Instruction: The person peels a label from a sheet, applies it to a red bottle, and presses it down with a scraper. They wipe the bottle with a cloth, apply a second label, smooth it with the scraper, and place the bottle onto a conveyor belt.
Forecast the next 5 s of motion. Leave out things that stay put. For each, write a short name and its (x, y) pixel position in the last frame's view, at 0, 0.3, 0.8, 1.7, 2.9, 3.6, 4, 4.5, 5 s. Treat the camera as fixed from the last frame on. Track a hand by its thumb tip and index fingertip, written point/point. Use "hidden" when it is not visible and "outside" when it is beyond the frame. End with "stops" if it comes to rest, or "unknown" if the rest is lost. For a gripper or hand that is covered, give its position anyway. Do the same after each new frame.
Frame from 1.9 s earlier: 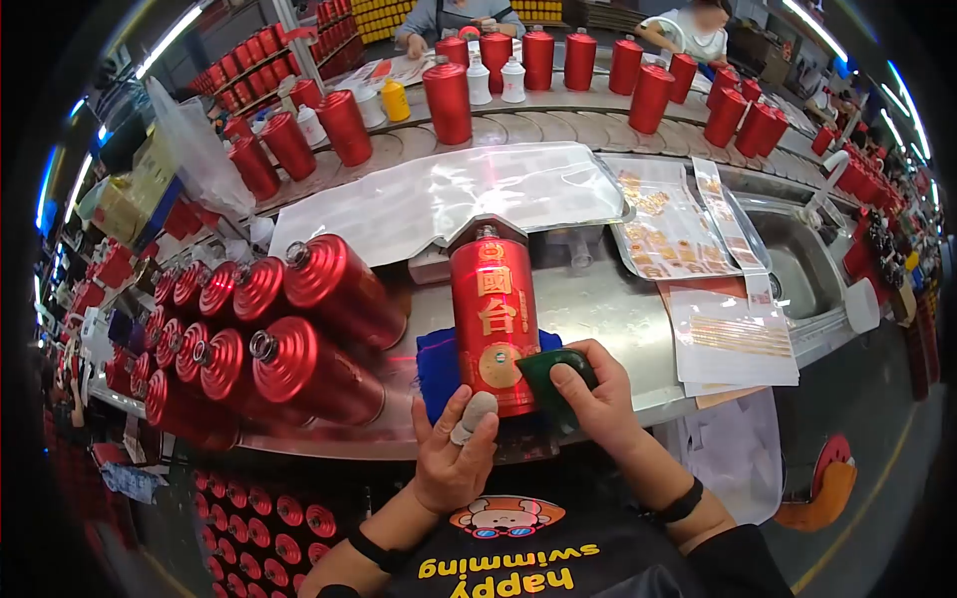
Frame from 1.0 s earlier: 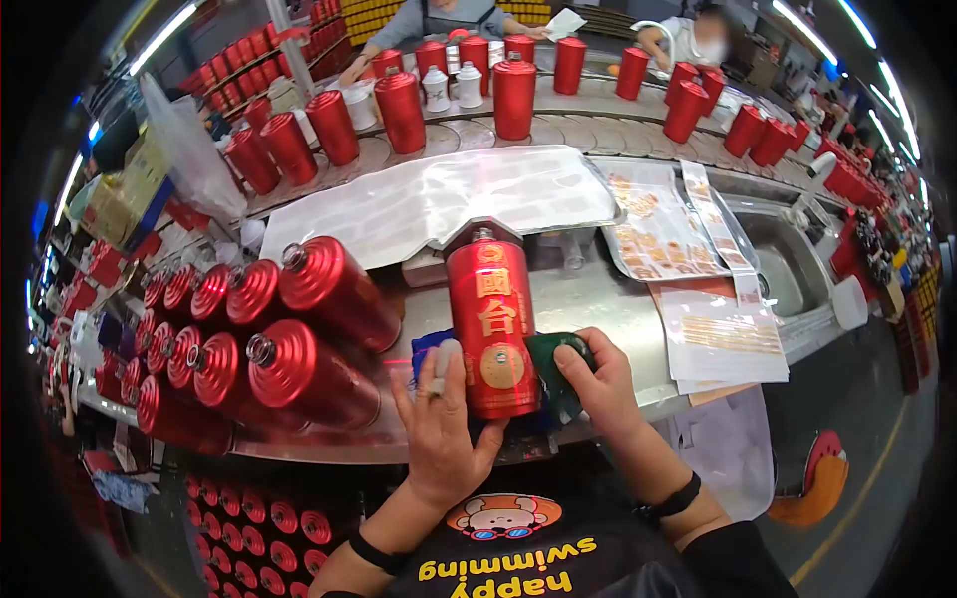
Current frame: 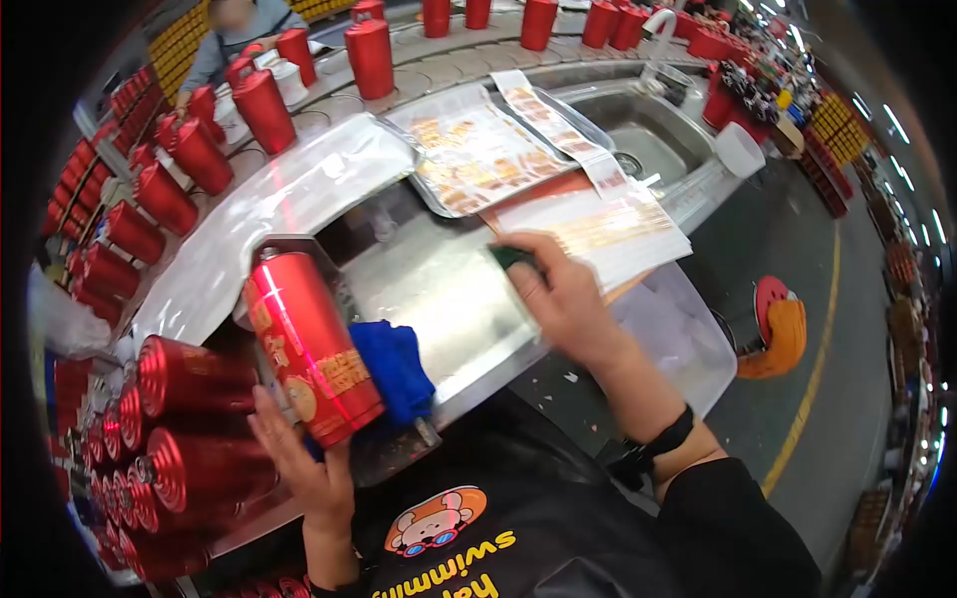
red bottle with gold lettering: (308, 347) (310, 346) (312, 346) (295, 351) (290, 354) (285, 356) (291, 348) (299, 344) (302, 345)
thin gold strip label: hidden hidden (582, 251) (369, 421) (346, 431) (348, 429) (367, 416) (375, 414) (381, 409)
left hand: (346, 431)/(266, 393) (350, 430)/(275, 393) (347, 429)/(275, 391) (339, 450)/(273, 415) (321, 432)/(298, 422) (342, 465)/(320, 463) (363, 464)/(358, 460) (364, 456)/(362, 451) (368, 452)/(369, 449)
right hand: (512, 273)/(506, 239) (608, 256)/(594, 238) (592, 265)/(585, 253) (398, 413)/(390, 403) (366, 420)/(379, 408) (371, 422)/(382, 407) (387, 408)/(400, 400) (406, 400)/(420, 396) (412, 398)/(424, 391)

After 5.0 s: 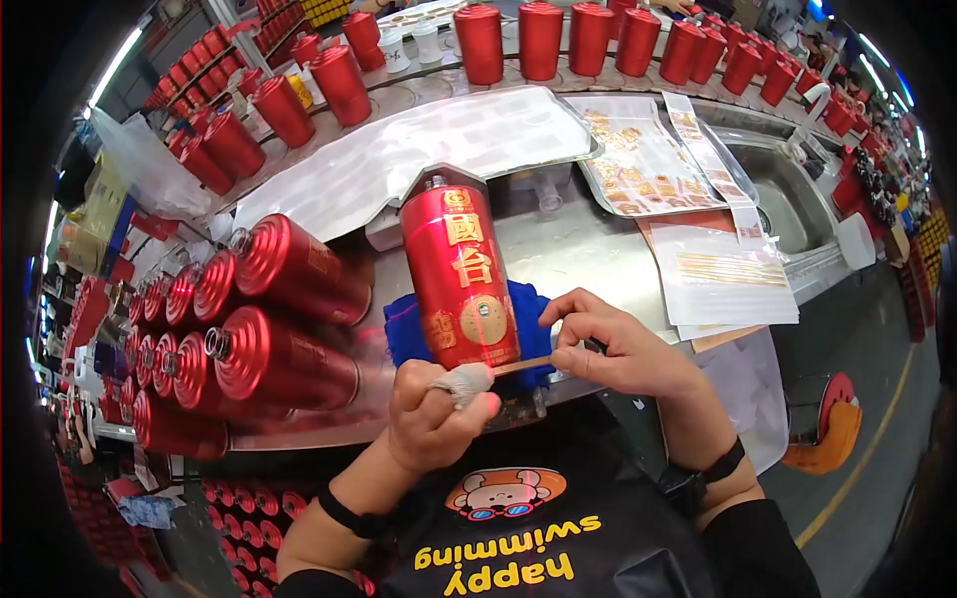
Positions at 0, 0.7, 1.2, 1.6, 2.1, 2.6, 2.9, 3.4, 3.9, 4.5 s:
right hand: (557, 365)/(565, 363) (554, 361)/(563, 362) (555, 364)/(562, 363) (553, 364)/(560, 364) (552, 361)/(561, 362) (550, 362)/(558, 365) (547, 364)/(557, 365) (543, 365)/(552, 365) (539, 364)/(549, 365) (534, 365)/(543, 363)

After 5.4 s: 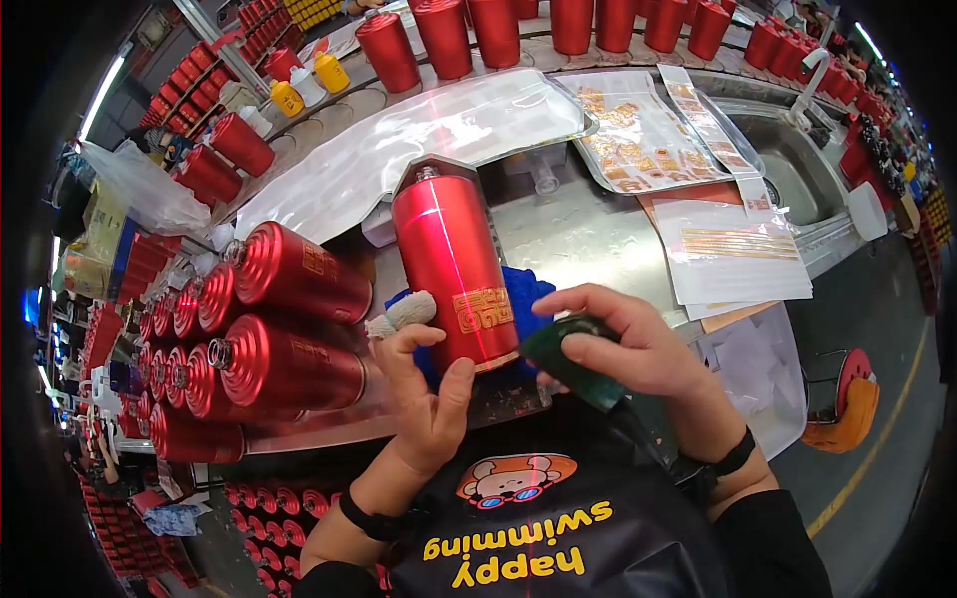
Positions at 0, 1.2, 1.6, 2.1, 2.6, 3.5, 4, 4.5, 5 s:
left hand: (466, 361)/(436, 332) (474, 358)/(436, 322) (466, 370)/(437, 343) (490, 390)/(503, 387) (471, 361)/(451, 335) (485, 368)/(492, 357) (483, 368)/(493, 356) (485, 371)/(498, 360) (464, 356)/(483, 351)
right hand: (566, 345)/(537, 314) (549, 347)/(528, 327) (561, 351)/(552, 331) (553, 349)/(551, 320) (548, 366)/(542, 340) stops

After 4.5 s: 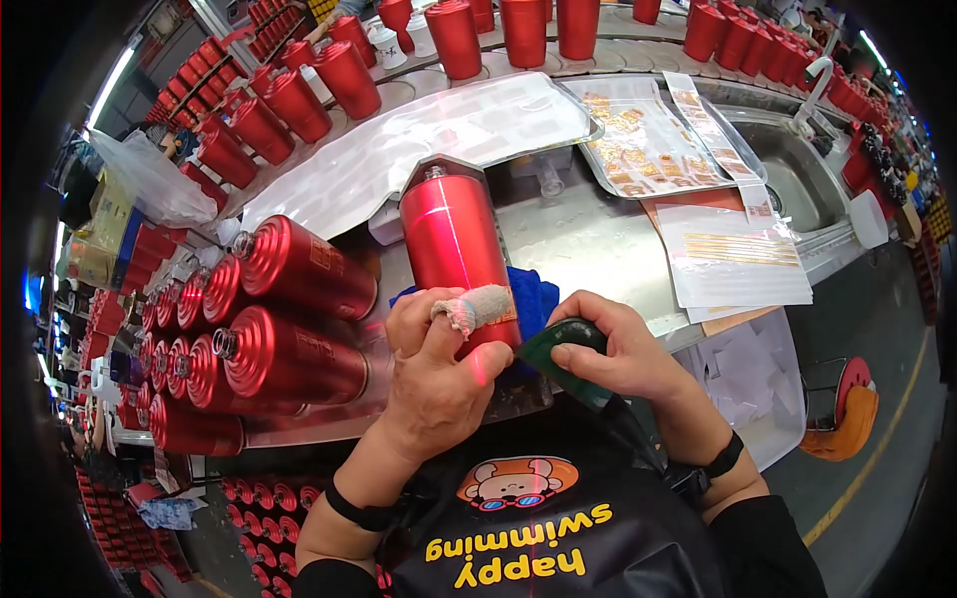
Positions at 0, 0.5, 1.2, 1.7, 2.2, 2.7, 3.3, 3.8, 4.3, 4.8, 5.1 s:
left hand: (489, 367)/(502, 356) (469, 351)/(487, 346) (480, 363)/(504, 356) (469, 348)/(481, 342) (486, 355)/(475, 327) (484, 354)/(478, 322) (487, 354)/(475, 319) (473, 386)/(487, 385) (485, 354)/(468, 321) (477, 376)/(472, 362) (499, 386)/(514, 384)

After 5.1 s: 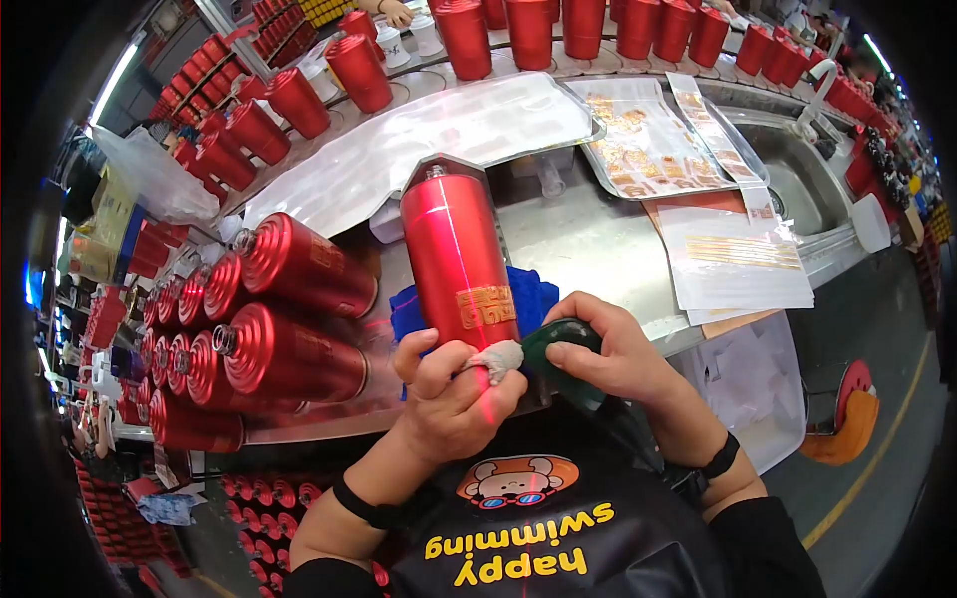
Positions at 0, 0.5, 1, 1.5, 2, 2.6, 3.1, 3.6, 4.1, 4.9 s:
dark green scraper: (556, 354) (502, 375) (497, 377) (501, 375) (503, 376) (516, 371) (502, 374) (515, 370) hidden hidden
thin gold strip label: (489, 360) (483, 362) (473, 363) (474, 365) (472, 365) (485, 363) (473, 364) (474, 365) (488, 365) (481, 380)
left hand: (496, 386)/(511, 384) (461, 363)/(462, 298) (482, 361)/(432, 302) (477, 371)/(423, 307) (483, 354)/(429, 287) (481, 358)/(460, 299) (485, 366)/(424, 300) (479, 363)/(415, 299) (473, 362)/(421, 294) (466, 369)/(402, 307)
right hand: (551, 350)/(549, 329) (534, 386)/(512, 377) (533, 382)/(520, 376) (538, 380)/(524, 375) (537, 377)/(526, 372) (550, 382)/(530, 369) (544, 383)/(528, 373) (555, 384)/(533, 368) (731, 195)/(712, 174) (747, 149)/(755, 147)

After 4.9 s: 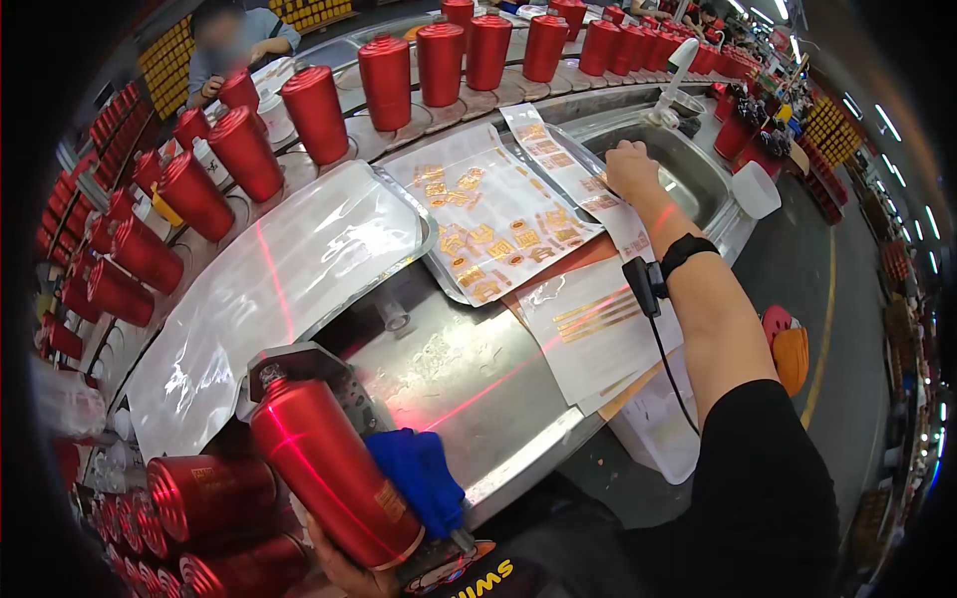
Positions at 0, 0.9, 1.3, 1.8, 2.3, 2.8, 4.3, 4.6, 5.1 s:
red bottle with gold lettering: (332, 469) (332, 470) (332, 470) (327, 478) (326, 474) (321, 497) (316, 488) stops
thin gold strip label: (401, 556) (404, 554) (399, 556) (391, 557) (388, 561) stops
gold character label: hidden (505, 166) (450, 206) (281, 361) (272, 277) (311, 502) (303, 470) stops
left hand: (383, 555)/(301, 511) (391, 558)/(307, 512) (404, 548)/(301, 502) (399, 551)/(298, 504) (395, 551)/(299, 503) (321, 531)/(255, 465) (284, 466)/(242, 415) (276, 456)/(252, 406) (292, 470)/(246, 412)
right hand: (605, 172)/(614, 165) (512, 161)/(518, 157) (458, 205)/(464, 194) (270, 340)/(277, 321) (270, 276)/(274, 262) (305, 477)/(290, 462) (297, 451)/(283, 385) (299, 434)/(291, 379) (311, 452)/(296, 375)

